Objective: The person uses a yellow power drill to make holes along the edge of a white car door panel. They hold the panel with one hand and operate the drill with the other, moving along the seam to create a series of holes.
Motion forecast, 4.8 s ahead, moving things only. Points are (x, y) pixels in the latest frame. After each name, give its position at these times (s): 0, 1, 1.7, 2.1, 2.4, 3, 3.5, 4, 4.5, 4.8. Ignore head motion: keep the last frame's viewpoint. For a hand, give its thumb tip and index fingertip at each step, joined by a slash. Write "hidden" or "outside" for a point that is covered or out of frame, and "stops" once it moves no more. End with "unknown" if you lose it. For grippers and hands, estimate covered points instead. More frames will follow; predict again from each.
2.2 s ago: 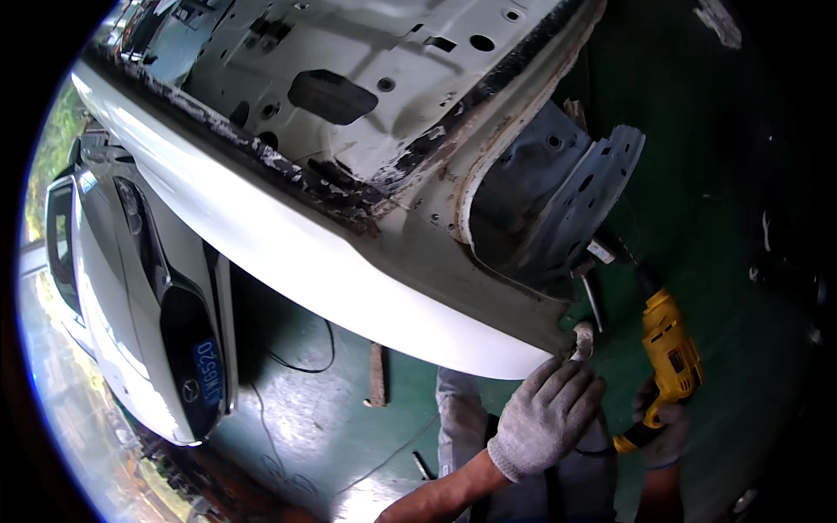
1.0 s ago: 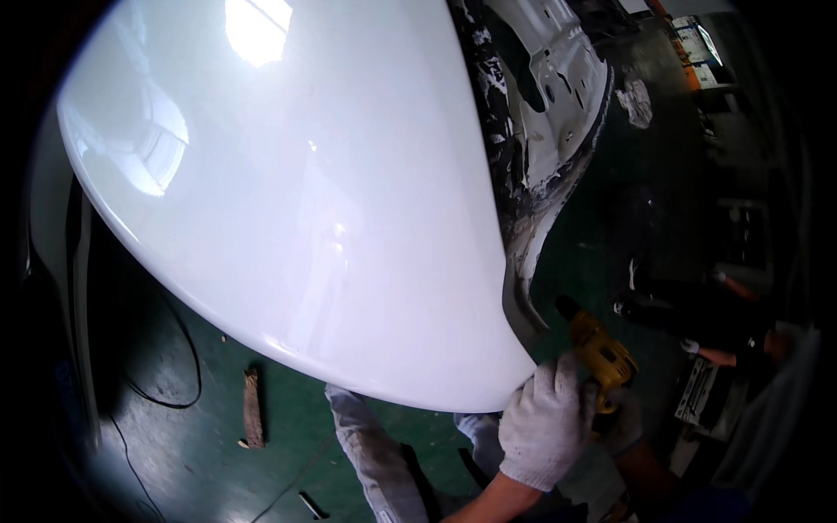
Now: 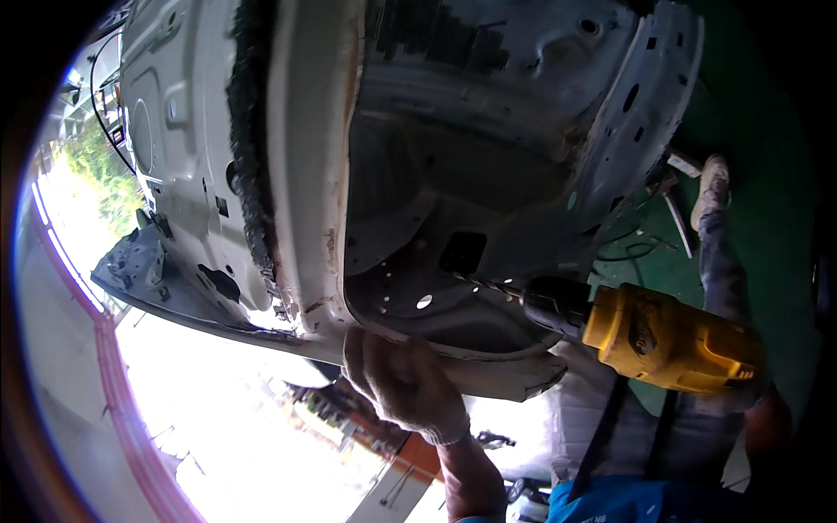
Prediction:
yellow power drill: (654, 337) (621, 324) (692, 239) (695, 191) (689, 179) (619, 241) (587, 264) stops
left hand: (411, 342)/(373, 329) (446, 341)/(414, 338) (465, 339)/(435, 331) (496, 298)/(463, 296) (501, 278)/(462, 277) (390, 390)/(387, 365) (426, 379)/(427, 370) (430, 379)/(431, 371) stops
right hand: (723, 342)/(689, 334) (740, 260)/(697, 266) (748, 308)/(727, 241) (752, 288)/(714, 213) (754, 284)/(699, 179) (724, 284)/(646, 229) (681, 285)/(618, 231) (679, 281)/(616, 237) (686, 278)/(613, 227) (684, 276)/(616, 231)

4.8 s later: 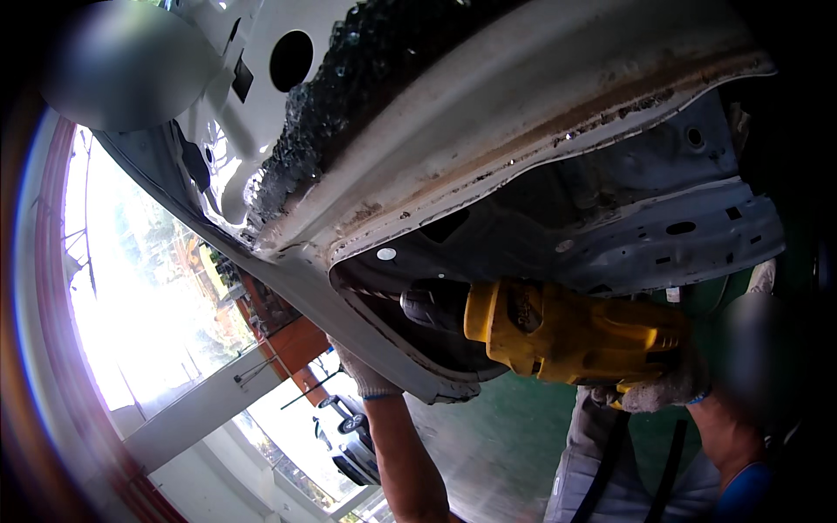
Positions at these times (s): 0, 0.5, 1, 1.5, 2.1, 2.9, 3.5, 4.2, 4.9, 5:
yellow power drill: (556, 333) (557, 329) (558, 330) (558, 329) (572, 341) (551, 338) stops
right hand: (622, 403)/(599, 326) (617, 396)/(594, 317) (618, 396)/(594, 321) (617, 391)/(595, 323) (622, 412)/(603, 337) (618, 408)/(590, 333) (618, 408)/(591, 333) (615, 407)/(586, 339) stops

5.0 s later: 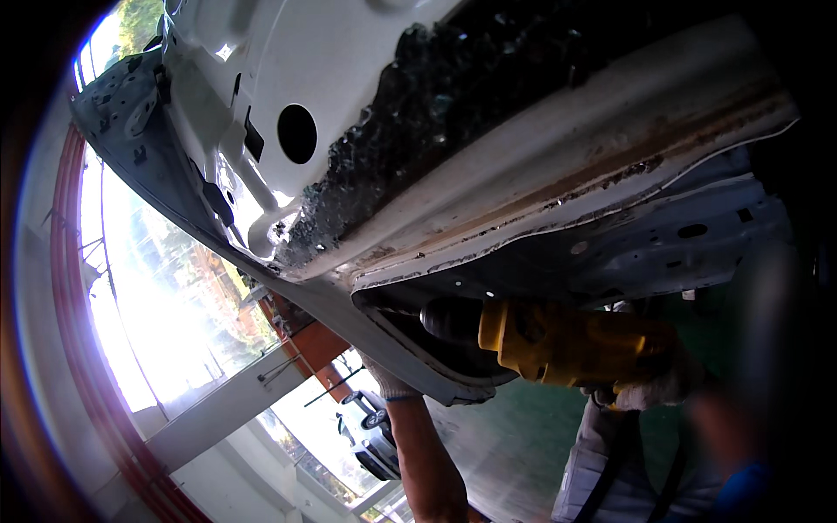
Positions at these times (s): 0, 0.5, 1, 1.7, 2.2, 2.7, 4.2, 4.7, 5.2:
yellow power drill: (558, 344) (555, 342) (553, 340) (555, 337) (549, 347) (549, 352) (686, 330) (686, 339) (678, 329)
left hand: (370, 322)/(379, 308) (371, 322)/(378, 311) (370, 323)/(376, 311) (376, 320)/(377, 314) (374, 319)/(375, 309) (375, 315)/(377, 305) (377, 318)/(394, 298) (428, 297)/(431, 280) (451, 253)/(453, 241)
right hand: (618, 399)/(593, 342) (604, 399)/(591, 354) (610, 388)/(602, 377) (611, 390)/(595, 346) (600, 409)/(582, 355) (607, 424)/(570, 357) (674, 402)/(683, 357) (671, 409)/(677, 372) (647, 383)/(652, 369)

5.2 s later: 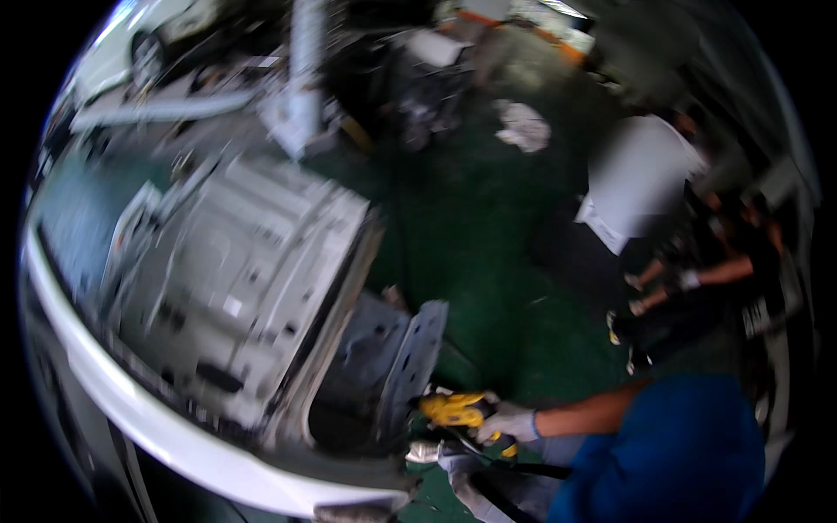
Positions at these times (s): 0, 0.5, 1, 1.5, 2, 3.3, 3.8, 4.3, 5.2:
yellow power drill: (454, 409) (488, 384) (532, 387) (535, 384) (534, 390) (570, 410) (540, 410) (541, 424) (484, 460)
left hand: (323, 512)/(316, 513) (428, 395)/(403, 389) (521, 346)/(501, 333) (523, 368)/(502, 360) (512, 407)/(489, 403) outside outside outside (337, 487)/(304, 462)
right hand: (479, 436)/(475, 433) (503, 418)/(497, 416) (523, 400)/(522, 403) (525, 395)/(525, 400) (522, 399)/(523, 402) (567, 428)/(561, 423) (540, 425)/(533, 420) (577, 464)/(553, 442) (532, 478)/(502, 480)

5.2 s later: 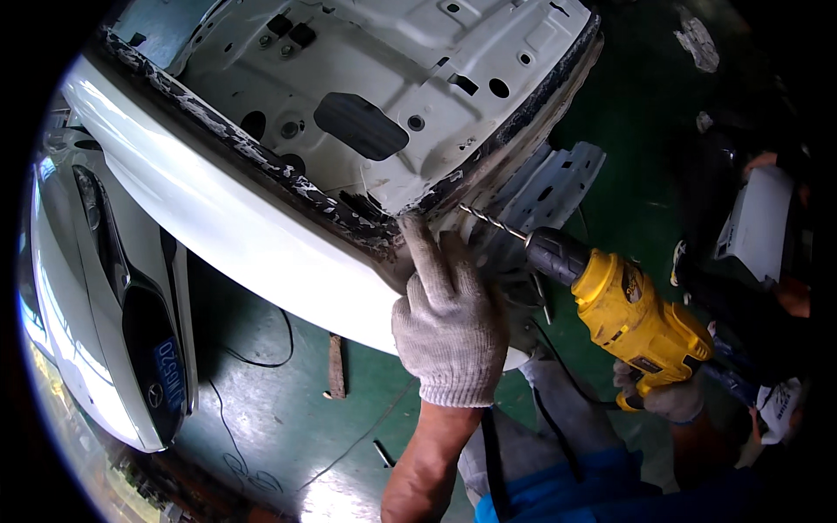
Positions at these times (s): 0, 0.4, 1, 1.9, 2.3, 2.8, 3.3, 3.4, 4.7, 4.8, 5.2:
yellow power drill: (628, 314) (577, 328) (559, 343) (557, 352) (554, 352) (547, 355) (559, 352) (555, 352) (563, 312) (570, 321) (564, 354)
left hand: (472, 285)/(450, 237) (504, 328)/(498, 299) (499, 333)/(500, 302) (500, 334)/(502, 301) (503, 337)/(502, 298) (505, 337)/(503, 296) (502, 335)/(507, 300) (503, 335)/(507, 302) (444, 334)/(427, 299) (434, 361)/(423, 330) (354, 140)/(355, 112)
right hand: (665, 358)/(630, 347) (606, 400)/(603, 358) (595, 396)/(576, 360) (561, 402)/(560, 370) (555, 400)/(558, 366) (548, 400)/(551, 369) (562, 406)/(561, 371) (566, 405)/(563, 370) (595, 377)/(593, 337) (603, 389)/(603, 348) (576, 431)/(585, 389)

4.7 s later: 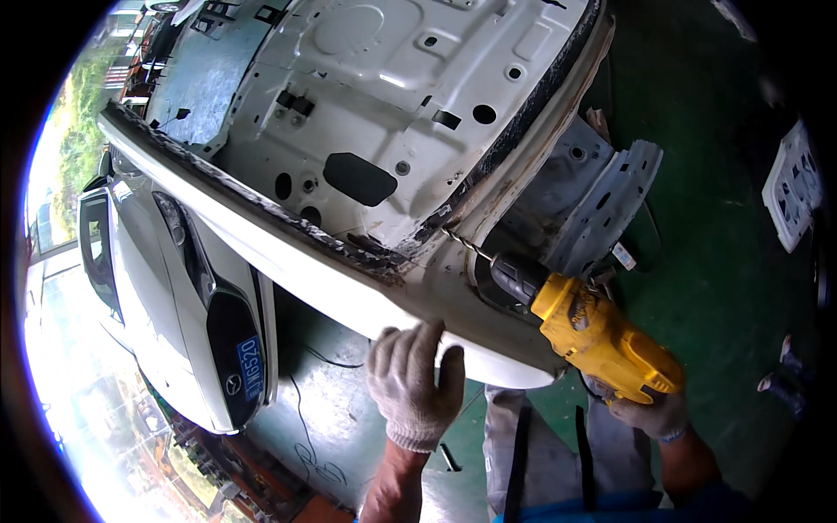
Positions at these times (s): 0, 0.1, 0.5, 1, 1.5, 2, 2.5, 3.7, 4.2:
yellow power drill: (591, 333) (590, 344) (579, 378) (558, 393) (525, 407) (493, 421) (495, 407) (517, 388) (523, 396)
left hand: (455, 348)/(436, 317) (447, 371)/(434, 344) (360, 188)/(359, 163) (398, 191)/(388, 184) (420, 186)/(408, 196) (431, 188)/(416, 199) stops
right hand: (616, 406)/(622, 362) (617, 421)/(623, 376) (576, 460)/(595, 419) (549, 478)/(577, 437) (527, 507)/(584, 449) (496, 519)/(556, 475) outside/(574, 482) (553, 502)/(593, 458) (502, 522)/(530, 471)

